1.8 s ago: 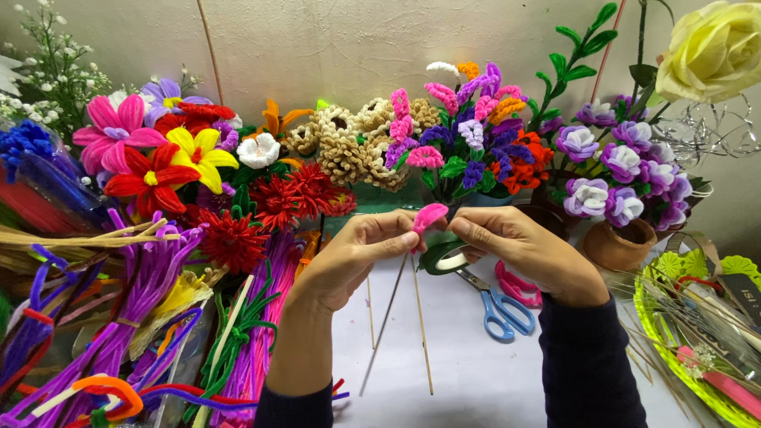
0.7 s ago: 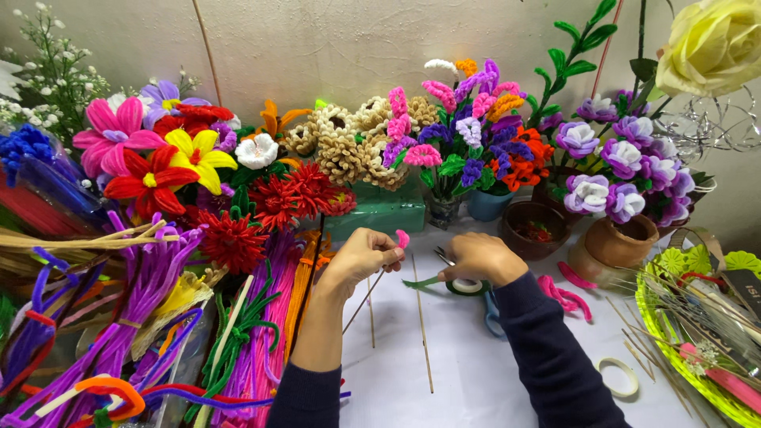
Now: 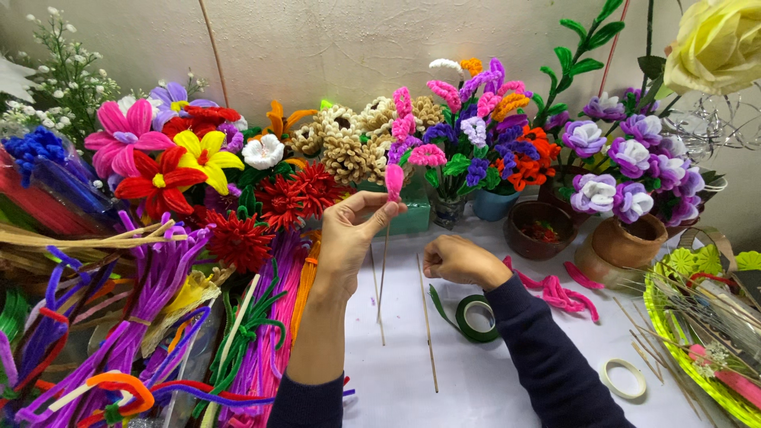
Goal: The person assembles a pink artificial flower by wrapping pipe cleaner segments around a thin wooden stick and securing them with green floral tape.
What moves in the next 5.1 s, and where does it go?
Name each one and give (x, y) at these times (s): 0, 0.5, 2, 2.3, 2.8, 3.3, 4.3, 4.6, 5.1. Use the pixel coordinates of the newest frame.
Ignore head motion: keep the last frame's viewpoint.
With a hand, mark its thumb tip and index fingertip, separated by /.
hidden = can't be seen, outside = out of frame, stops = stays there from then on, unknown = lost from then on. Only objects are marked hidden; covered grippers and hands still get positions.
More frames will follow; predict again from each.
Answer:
thin wooden stick with pink pipe cleaner bud: (394, 193) (388, 185) (426, 194) (431, 191) (434, 190) (430, 192) (432, 193) (428, 189) (434, 188)
left hand: (399, 201)/(397, 196) (394, 195)/(394, 186) (425, 202)/(420, 190) (428, 204)/(424, 198) (436, 203)/(429, 197) (419, 200)/(415, 195) (428, 205)/(427, 200) (423, 203)/(420, 199) (433, 207)/(427, 200)
right hand: (425, 273)/(429, 274) (432, 296)/(435, 292) (428, 203)/(428, 195) (421, 202)/(428, 198) (429, 199)/(434, 195) (421, 203)/(424, 195) (424, 204)/(424, 197) (427, 199)/(430, 200) (434, 192)/(436, 199)

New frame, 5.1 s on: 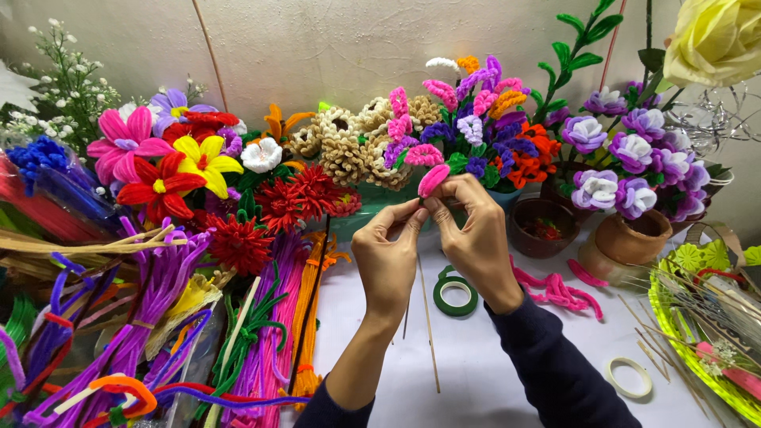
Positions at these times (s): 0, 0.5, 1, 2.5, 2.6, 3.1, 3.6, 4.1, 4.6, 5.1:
thin wooden stick with pink pipe cleaner bud: (428, 189) (429, 195) (428, 197) (433, 190) (433, 189) (437, 189) (437, 185) (437, 184) (438, 176) (445, 179)
left hand: (427, 208)/(422, 201) (418, 207)/(419, 202) (418, 209)/(423, 209) (439, 213)/(450, 211) (436, 212)/(445, 209) (437, 211)/(447, 209) (434, 216)/(433, 210) (436, 211)/(436, 214) (434, 213)/(445, 231) (443, 218)/(427, 201)
right hand: (427, 193)/(429, 200) (417, 203)/(417, 204) (414, 204)/(416, 201) (430, 208)/(434, 209) (428, 206)/(432, 207) (433, 209)/(436, 207) (429, 199)/(431, 199) (430, 195)/(429, 197) (435, 193)/(432, 201) (436, 190)/(437, 196)

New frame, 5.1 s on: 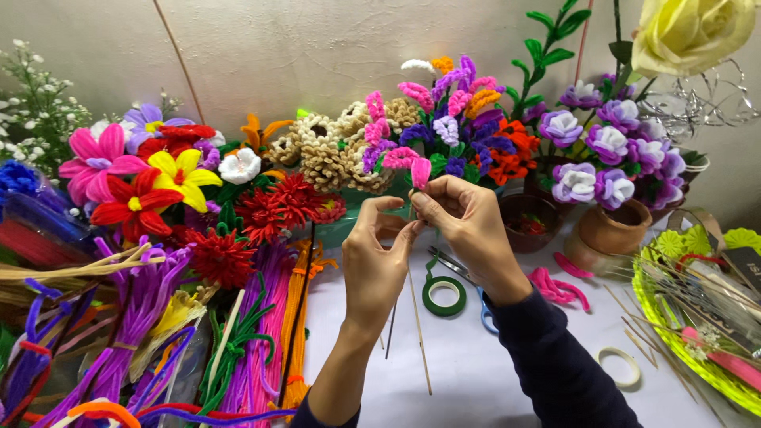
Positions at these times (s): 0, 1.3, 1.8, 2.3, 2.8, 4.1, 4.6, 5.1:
thin wooden stick with pink pipe cleaner bud: (420, 182) (415, 190) (411, 191) (408, 181) (407, 185) (391, 203) (383, 205) (383, 201)
left hand: (420, 222)/(403, 205) (401, 211)/(409, 212) (407, 211)/(410, 214) (407, 213)/(413, 210) (409, 222)/(410, 218) (397, 216)/(389, 215) (388, 214)/(383, 217) (381, 211)/(381, 212)
right hand: (411, 194)/(413, 199) (400, 207)/(406, 201) (404, 205)/(406, 202) (407, 205)/(407, 203) (399, 206)/(403, 204) (393, 223)/(390, 219) (388, 223)/(384, 224) (381, 222)/(381, 224)

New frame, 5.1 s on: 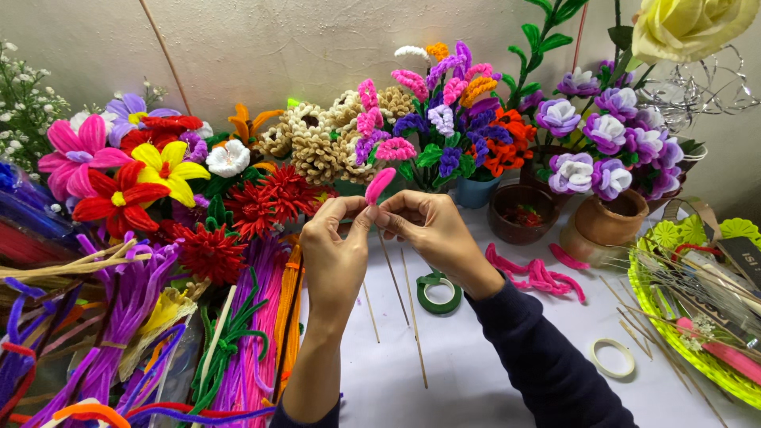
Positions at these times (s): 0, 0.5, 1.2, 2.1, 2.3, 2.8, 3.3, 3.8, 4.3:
thin wooden stick with pink pipe cleaner bud: (375, 194) (369, 202) (357, 190) (353, 187) (352, 189) (363, 187) stops
left hand: (373, 205)/(373, 206) (373, 198)/(377, 202) (373, 200)/(373, 196) (356, 197)/(364, 199) (356, 201)/(364, 201) (369, 198)/(376, 196) stops
right hand: (373, 216)/(373, 218) (368, 219)/(370, 220) (375, 209)/(374, 216) (373, 214)/(367, 203) (369, 217)/(366, 209) (376, 214)/(372, 217) (378, 215)/(371, 223) (374, 214)/(371, 213) (377, 211)/(373, 212)

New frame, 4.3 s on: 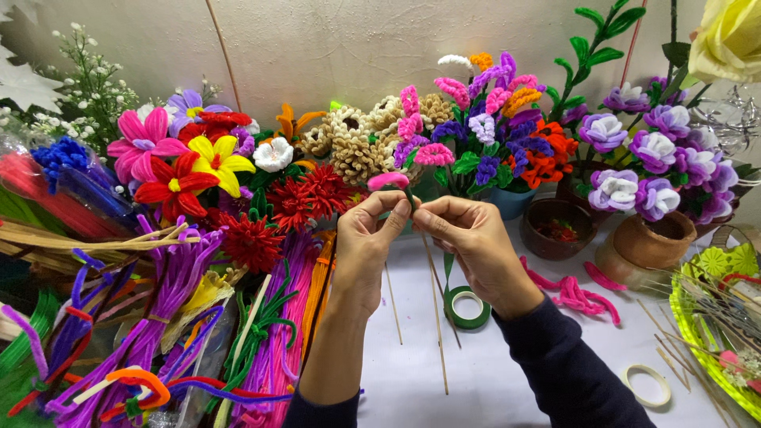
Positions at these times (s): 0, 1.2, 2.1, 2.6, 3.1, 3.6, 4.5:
thin wooden stick with pink pipe cleaner bud: (402, 185) (404, 192) (394, 188) (401, 184) (405, 185) (437, 192) (440, 199)
left hand: (410, 201)/(417, 201) (407, 206)/(411, 209) (405, 200)/(412, 212) (413, 205)/(410, 201) (410, 203)/(410, 203) (437, 223)/(436, 219) (434, 223)/(432, 221)
right hand: (416, 211)/(411, 212) (406, 221)/(402, 224) (403, 226)/(399, 233) (403, 218)/(406, 212) (401, 232)/(403, 215) (431, 203)/(432, 204) (455, 192)/(448, 181)

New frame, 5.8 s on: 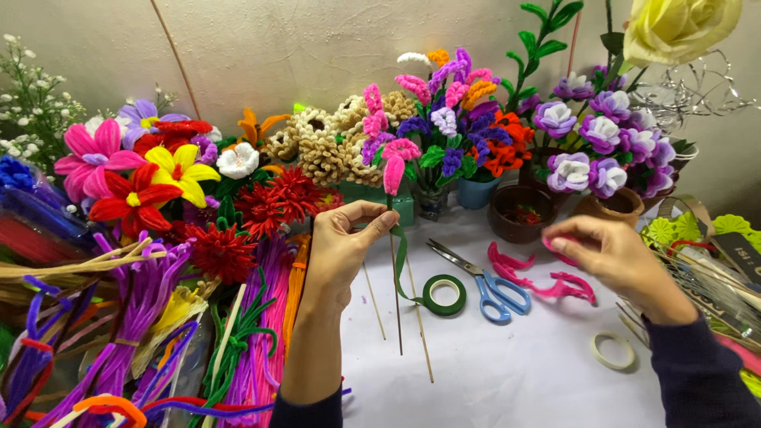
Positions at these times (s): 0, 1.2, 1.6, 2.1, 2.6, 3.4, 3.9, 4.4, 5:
thin wooden stick with pink pipe cleaner bud: (391, 196) (416, 190) (419, 191) (393, 181) (396, 181) (385, 187) (373, 199) (362, 201) (366, 207)
pink pipe cleaner petal: (559, 247) (440, 198) (437, 199) (410, 177) (413, 181) (403, 191) (394, 201) (382, 196) (385, 204)
left hand: (399, 215)/(394, 216) (425, 212)/(422, 209) (426, 216)/(421, 212) (404, 198)/(397, 195) (408, 203)/(398, 197) (407, 209)/(405, 201) (396, 218)/(394, 213) (391, 209)/(387, 209) (392, 218)/(389, 217)
right hand: (552, 248)/(541, 238) (447, 190)/(442, 172) (437, 191)/(435, 171) (403, 212)/(406, 199) (406, 213)/(406, 206) (399, 220)/(398, 224) (395, 227)/(393, 232) (393, 238)/(394, 228) (394, 230)/(392, 226)

